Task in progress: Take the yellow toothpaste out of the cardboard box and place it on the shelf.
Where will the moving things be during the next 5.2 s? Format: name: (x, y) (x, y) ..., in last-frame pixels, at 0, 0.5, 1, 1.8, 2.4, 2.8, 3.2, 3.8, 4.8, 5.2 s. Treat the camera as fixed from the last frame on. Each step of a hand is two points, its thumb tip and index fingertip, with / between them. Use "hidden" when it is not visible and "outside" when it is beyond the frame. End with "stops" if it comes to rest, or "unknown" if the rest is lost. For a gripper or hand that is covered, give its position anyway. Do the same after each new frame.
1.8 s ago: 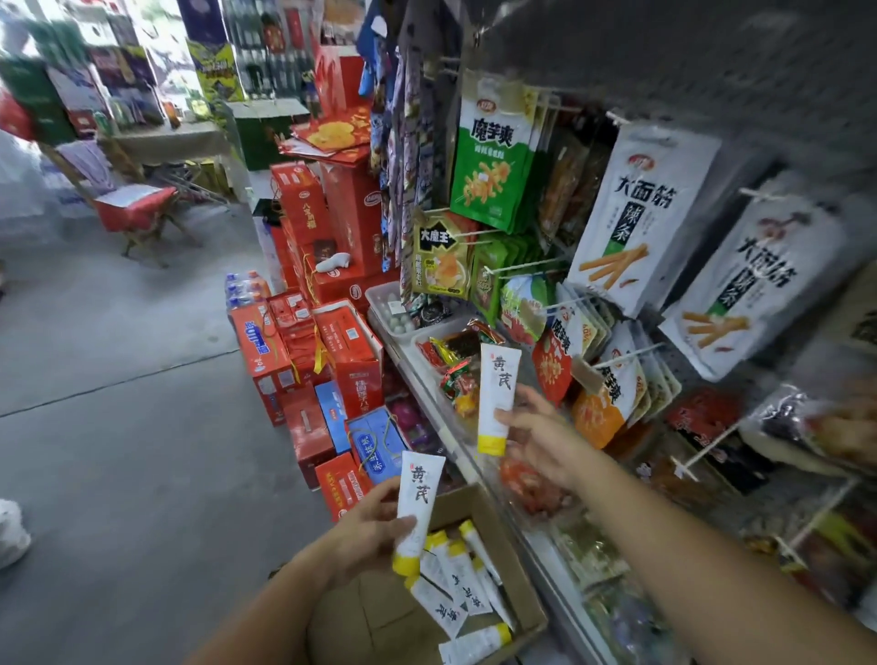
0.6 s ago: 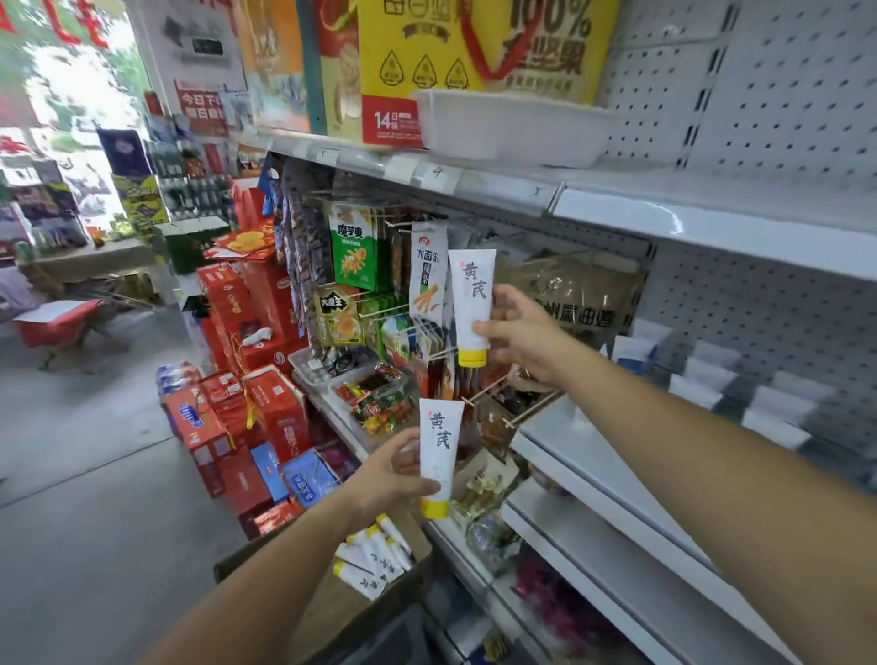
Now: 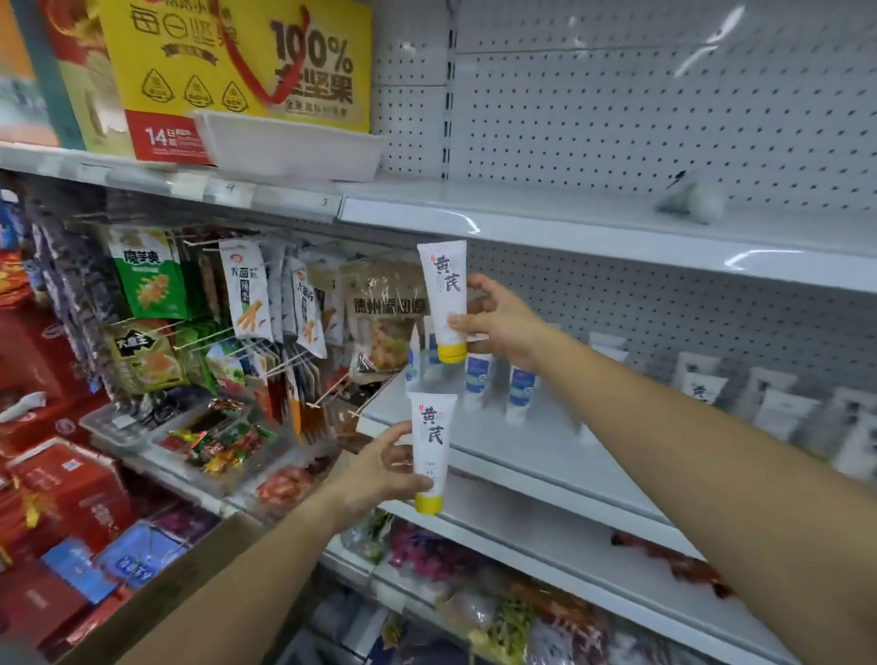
white toothpaste tube with yellow cap: (445, 300) (629, 359) outside outside outside outside outside outside outside outside
white toothpaste tube with yellow cap: (430, 451) (596, 479) outside outside outside outside outside outside outside outside
left hand: (432, 487)/(427, 429) (593, 516)/(586, 456) outside/(868, 533) outside outside outside outside outside outside outside
right hand: (449, 328)/(454, 287) (634, 387)/(638, 347) outside outside outside outside outside outside outside outside

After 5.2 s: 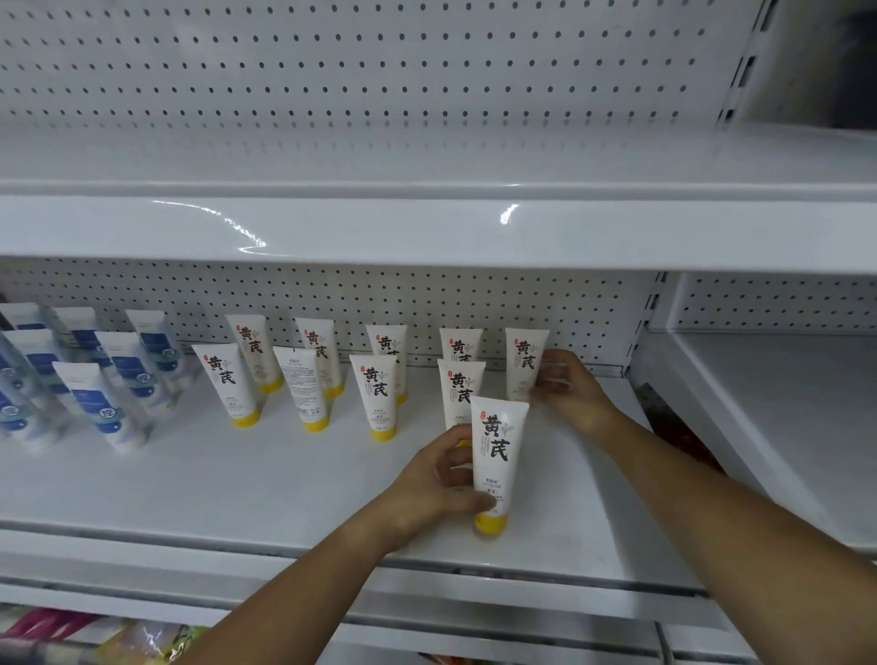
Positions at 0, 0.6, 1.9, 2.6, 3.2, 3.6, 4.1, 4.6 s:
white toothpaste tube with yellow cap: (496, 463) (606, 439) (607, 367) (605, 369) (604, 368) (604, 389) stops
left hand: (491, 504)/(491, 437) (591, 478)/(583, 424) (592, 399)/(576, 363) (587, 399)/(576, 366) (590, 407)/(569, 369) (589, 444)/(557, 401) (511, 415)/(494, 410) (71, 512)/(43, 489)
right hand: (532, 395)/(542, 361) (630, 371)/(623, 346) (607, 361)/(609, 331) (604, 367)/(606, 336) (603, 369)/(608, 332) (638, 371)/(644, 318) (560, 352)/(558, 340) (266, 423)/(275, 382)

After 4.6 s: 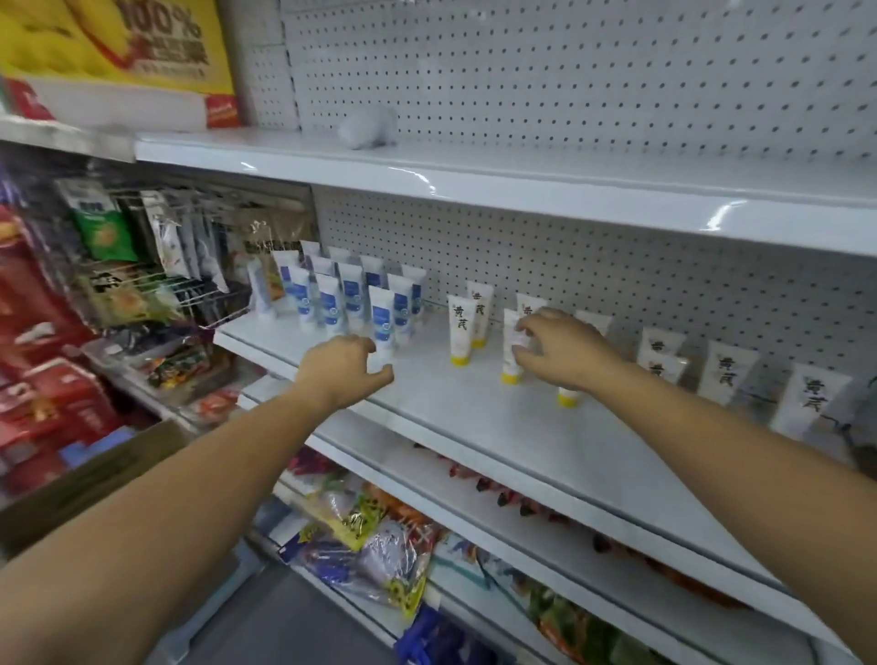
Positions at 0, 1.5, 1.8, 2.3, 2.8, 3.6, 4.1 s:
white toothpaste tube with yellow cap: hidden (153, 503) (153, 503) (153, 503) (153, 503) (143, 522) (109, 490)
white toothpaste tube with yellow cap: hidden hidden (177, 518) (177, 518) (177, 518) (171, 519) (148, 480)
left hand: (392, 366)/(372, 351) (48, 466)/(33, 461) (54, 471)/(48, 461) (91, 505)/(100, 491) (134, 522)/(143, 511) (132, 531)/(143, 519) (109, 501)/(107, 496)
right hand: (514, 346)/(517, 325) (103, 435)/(112, 425) (95, 441)/(107, 429) (147, 476)/(146, 472) (183, 506)/(184, 509) (194, 524)/(185, 516) (148, 485)/(148, 479)

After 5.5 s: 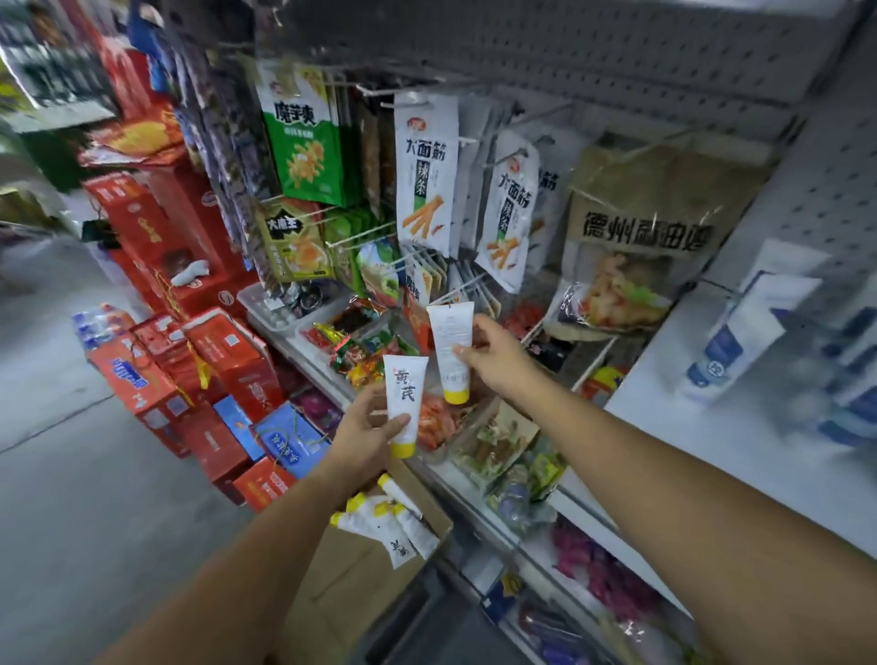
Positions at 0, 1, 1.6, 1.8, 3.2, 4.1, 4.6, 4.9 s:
white toothpaste tube with yellow cap: (404, 404) (758, 411) outside hidden hidden hidden hidden hidden
white toothpaste tube with yellow cap: (452, 351) outside outside hidden hidden hidden hidden hidden
left hand: (405, 420)/(402, 392) (737, 427)/(718, 359) outside outside unknown
right hand: (455, 346)/(456, 320) outside/(875, 322) outside unknown

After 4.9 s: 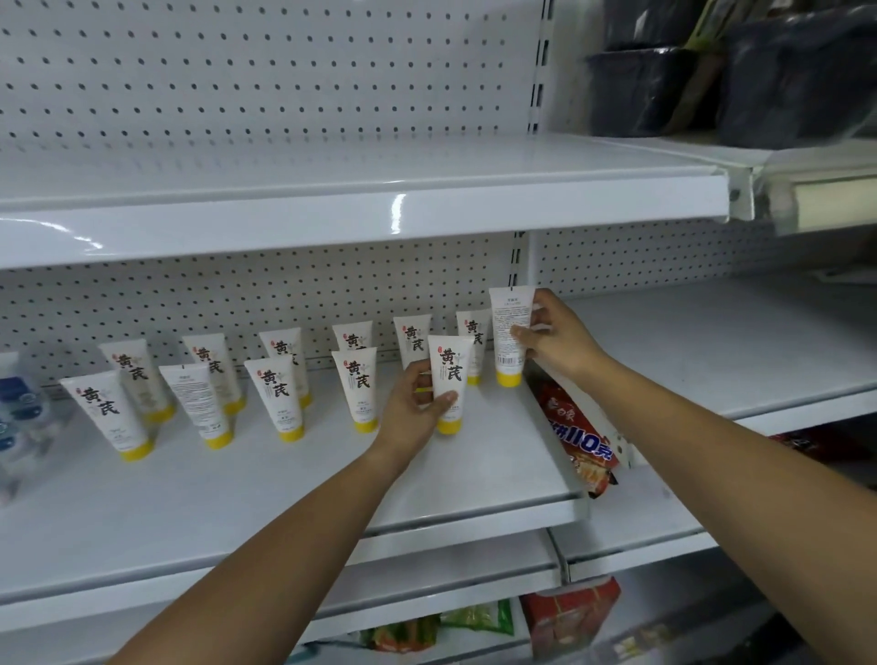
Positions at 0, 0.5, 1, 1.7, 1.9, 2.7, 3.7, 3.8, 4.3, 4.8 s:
white toothpaste tube with yellow cap: (449, 383) (484, 368) (486, 369) (489, 371) (477, 377) stops
white toothpaste tube with yellow cap: (511, 335) (555, 328) (552, 328) (564, 326) (562, 314) (406, 306) (412, 358) (412, 362) (417, 372) (418, 373)
left hand: (453, 393)/(439, 366) (481, 384)/(464, 360) (484, 385)/(470, 360) (489, 401)/(473, 368) (481, 402)/(454, 371) (440, 359)/(397, 332) (434, 396)/(410, 379) (435, 400)/(413, 383) (436, 410)/(418, 392) (431, 410)/(416, 391)
right hand: (513, 329)/(515, 304) (552, 327)/(558, 300) (554, 327)/(558, 301) (566, 327)/(568, 299) (561, 313)/(566, 286) (417, 300)/(423, 275) (427, 343)/(420, 322) (426, 347)/(418, 327) (432, 359)/(419, 341) (429, 363)/(422, 343)

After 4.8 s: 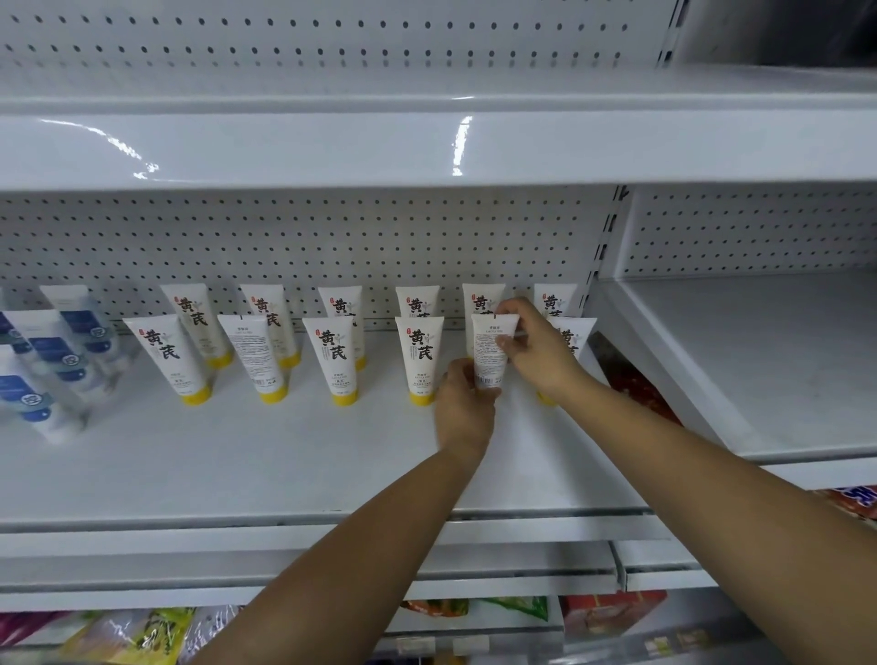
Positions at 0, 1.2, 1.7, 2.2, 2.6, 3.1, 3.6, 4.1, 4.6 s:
left hand: (494, 391)/(479, 368) (481, 386)/(462, 423) (242, 457)/(206, 460) outside outside outside outside outside outside
right hand: (499, 339)/(493, 316) (519, 315)/(540, 312) (319, 406)/(347, 390) outside outside outside outside outside outside

